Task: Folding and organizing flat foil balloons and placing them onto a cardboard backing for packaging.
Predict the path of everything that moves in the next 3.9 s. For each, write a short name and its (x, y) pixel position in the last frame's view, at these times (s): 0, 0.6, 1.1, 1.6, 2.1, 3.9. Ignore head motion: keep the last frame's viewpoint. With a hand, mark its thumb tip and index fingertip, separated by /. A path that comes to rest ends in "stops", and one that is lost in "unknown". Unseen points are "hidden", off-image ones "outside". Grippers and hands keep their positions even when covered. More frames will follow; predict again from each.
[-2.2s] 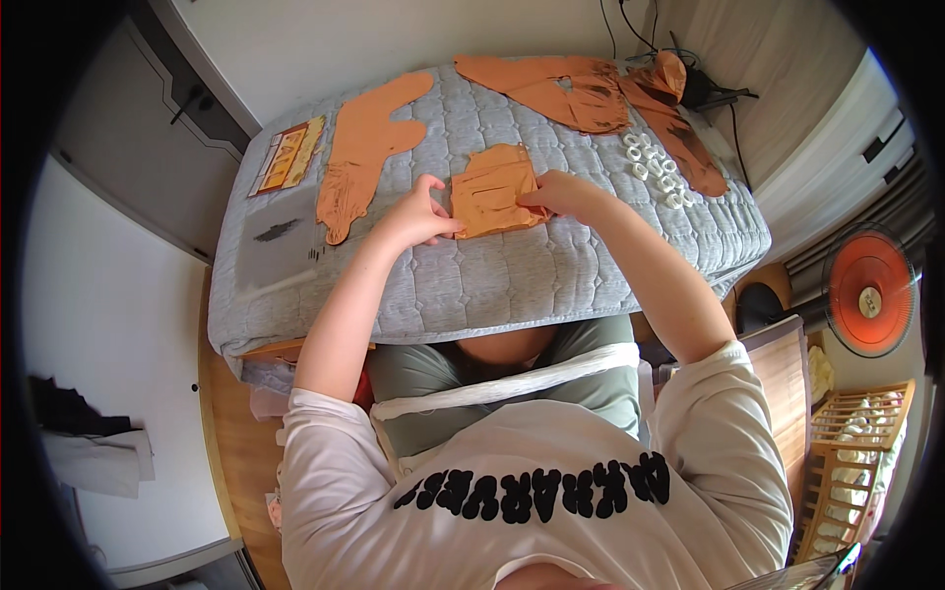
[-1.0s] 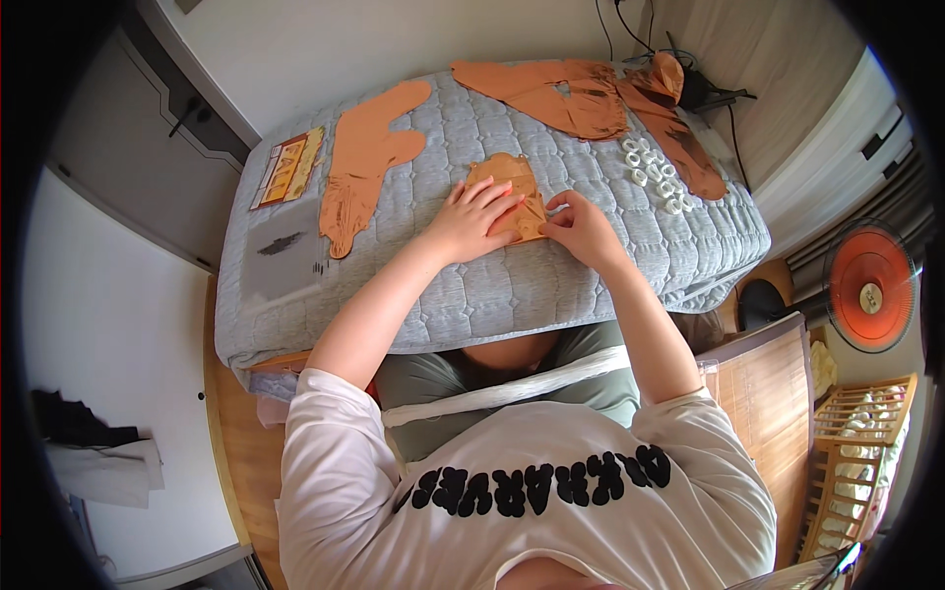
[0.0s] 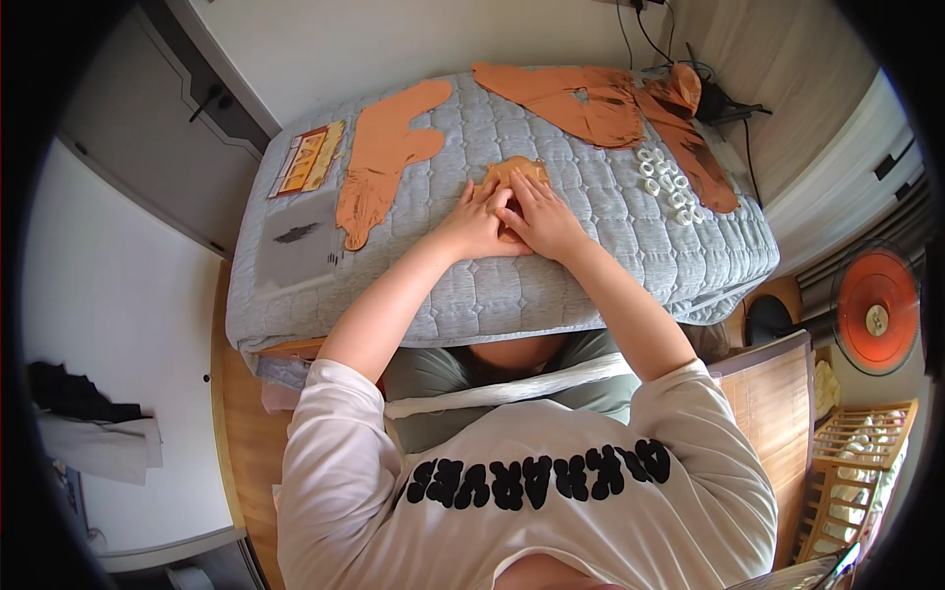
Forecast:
folded copper foil balloon: (514, 192) (501, 205) (508, 202) (525, 202) (524, 199) (506, 222)
left hand: (524, 241)/(515, 186) (477, 256)/(481, 187) (520, 220)/(500, 172) (526, 215)/(508, 180) (540, 232)/(520, 183) (543, 304)/(528, 240)
right hand: (499, 210)/(513, 174) (498, 215)/(511, 181) (501, 215)/(506, 179) (540, 203)/(534, 169) (552, 241)/(541, 183) (558, 265)/(535, 194)

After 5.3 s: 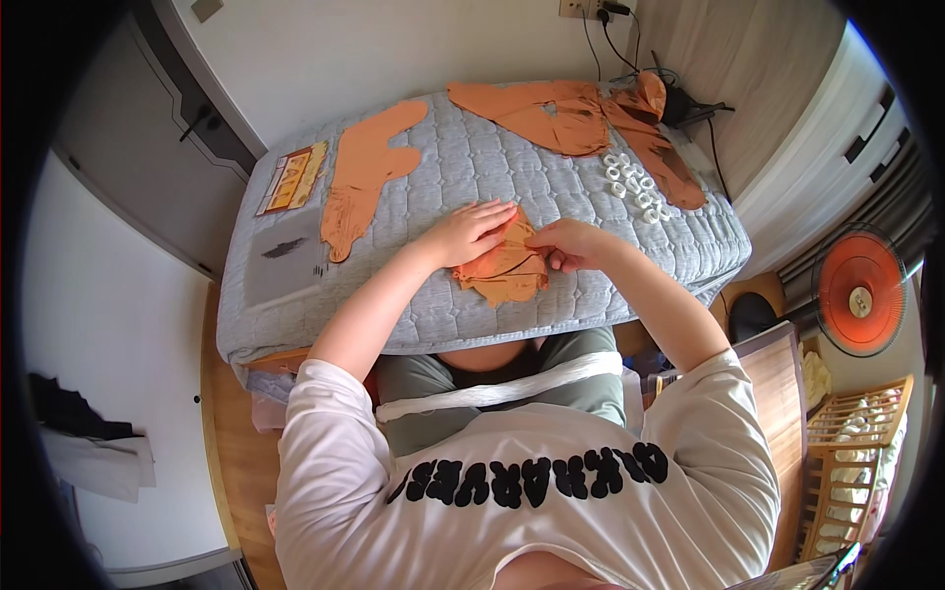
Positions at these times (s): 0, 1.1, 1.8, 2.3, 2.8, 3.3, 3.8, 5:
right hand: (526, 240)/(530, 252) (523, 224)/(516, 215) (526, 231)/(513, 219) (527, 231)/(514, 218) (530, 235)/(517, 222) stops

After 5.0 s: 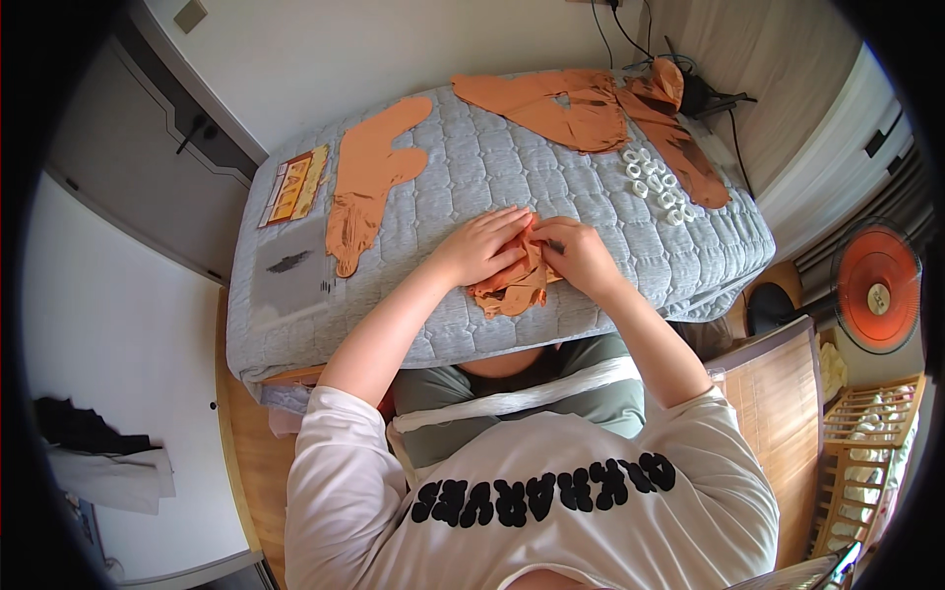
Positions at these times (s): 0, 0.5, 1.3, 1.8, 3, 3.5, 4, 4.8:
left hand: (520, 252)/(530, 214) (522, 253)/(530, 214) (504, 239)/(524, 210) (525, 243)/(544, 219) (514, 300)/(546, 215) (525, 266)/(548, 219) (524, 240)/(543, 205) (522, 235)/(543, 216)
right hand: (547, 249)/(533, 234) (545, 255)/(534, 242) (546, 257)/(537, 249) (548, 258)/(541, 250) (550, 294)/(545, 282) (544, 279)/(545, 272) (527, 250)/(531, 245) (519, 268)/(525, 249)

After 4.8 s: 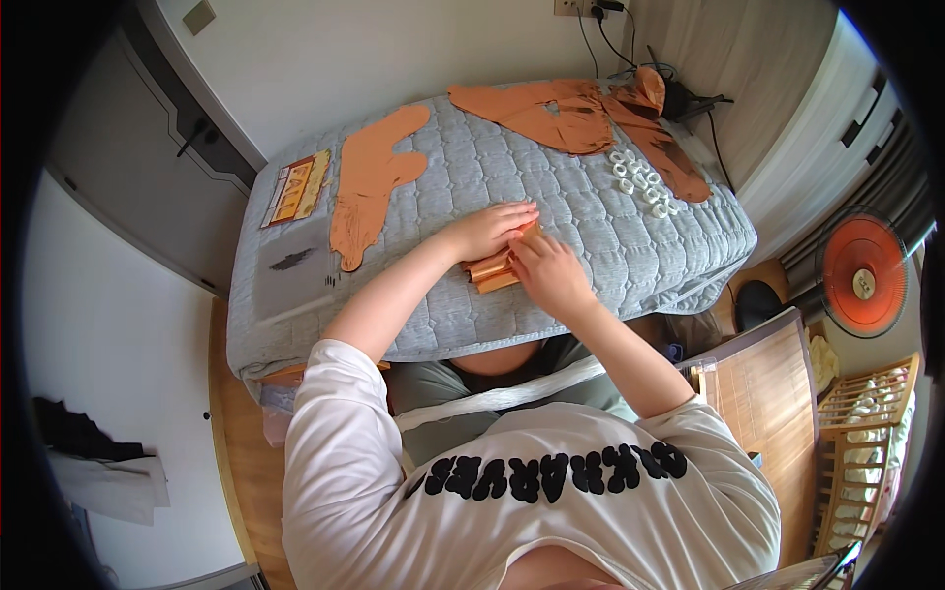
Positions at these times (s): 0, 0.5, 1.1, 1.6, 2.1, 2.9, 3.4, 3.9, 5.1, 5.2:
folded copper foil balloon: (499, 261) (502, 261) (501, 247) (502, 252) (499, 251) (496, 248) stops
left hand: (518, 232)/(537, 214) (509, 232)/(530, 215) (480, 227)/(476, 200) (498, 236)/(508, 206) (500, 235)/(510, 206) (502, 235)/(509, 203) (469, 260)/(467, 215) unknown
right hand: (517, 261)/(522, 243) (511, 278)/(506, 253) (513, 250)/(510, 242) (526, 269)/(512, 246) (534, 267)/(517, 255) (507, 246)/(502, 240) stops

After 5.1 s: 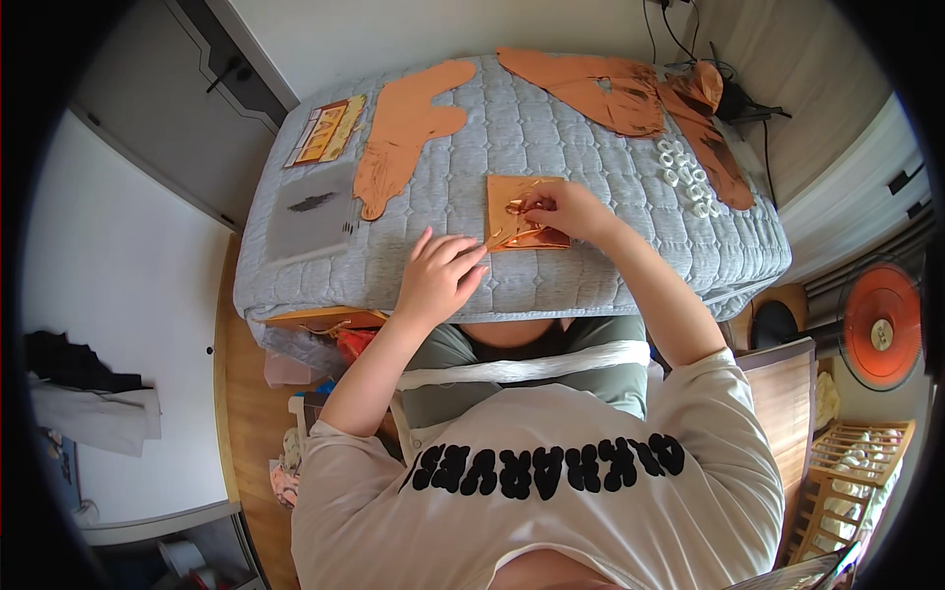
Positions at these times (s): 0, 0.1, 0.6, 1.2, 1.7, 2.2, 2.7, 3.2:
folded copper foil balloon: (526, 212) (526, 213) (529, 211) (527, 211) (527, 240) (526, 260) (603, 199) (601, 205)
left hand: (480, 270)/(481, 253) (480, 271)/(482, 253) (531, 280)/(522, 224) (534, 281)/(524, 232) (511, 286)/(514, 260) (487, 283)/(501, 272) (353, 138)/(337, 131) (362, 134)/(355, 133)
right hand: (531, 216)/(529, 208) (531, 216)/(529, 209) (531, 216)/(530, 207) (557, 242)/(544, 222) (557, 294)/(544, 259) (552, 293)/(541, 279) (630, 202)/(648, 183) (626, 210)/(651, 190)

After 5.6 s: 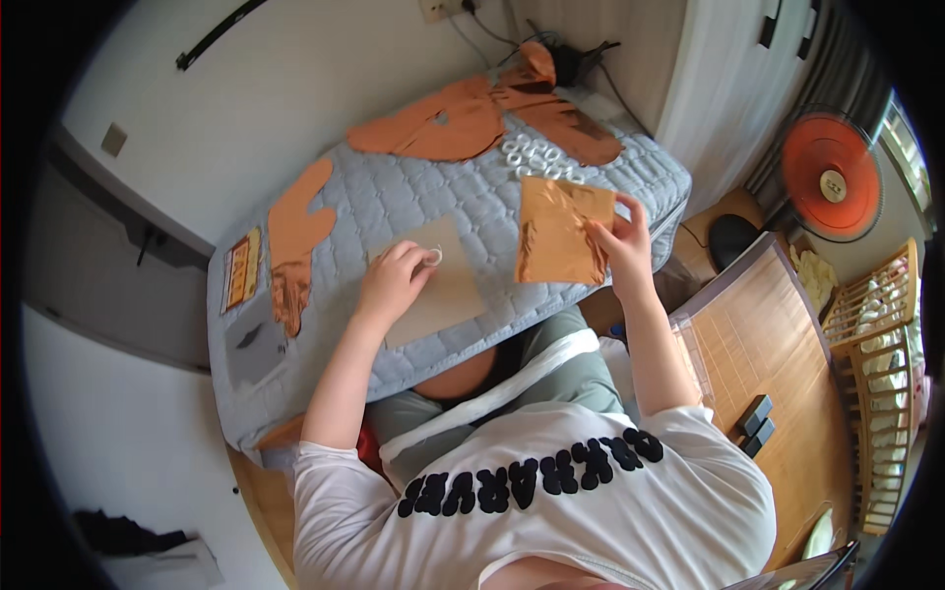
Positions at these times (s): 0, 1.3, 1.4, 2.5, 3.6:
folded copper foil balloon: (564, 232) (430, 274) (430, 275) (436, 275) (427, 272)
left hand: (432, 269)/(426, 256) (438, 293)/(419, 247) (439, 293)/(419, 247) (424, 325)/(409, 251) (409, 330)/(403, 286)
right hand: (592, 223)/(613, 197) (443, 262)/(427, 228) (441, 266)/(426, 233) (488, 298)/(436, 234) (417, 318)/(416, 249)

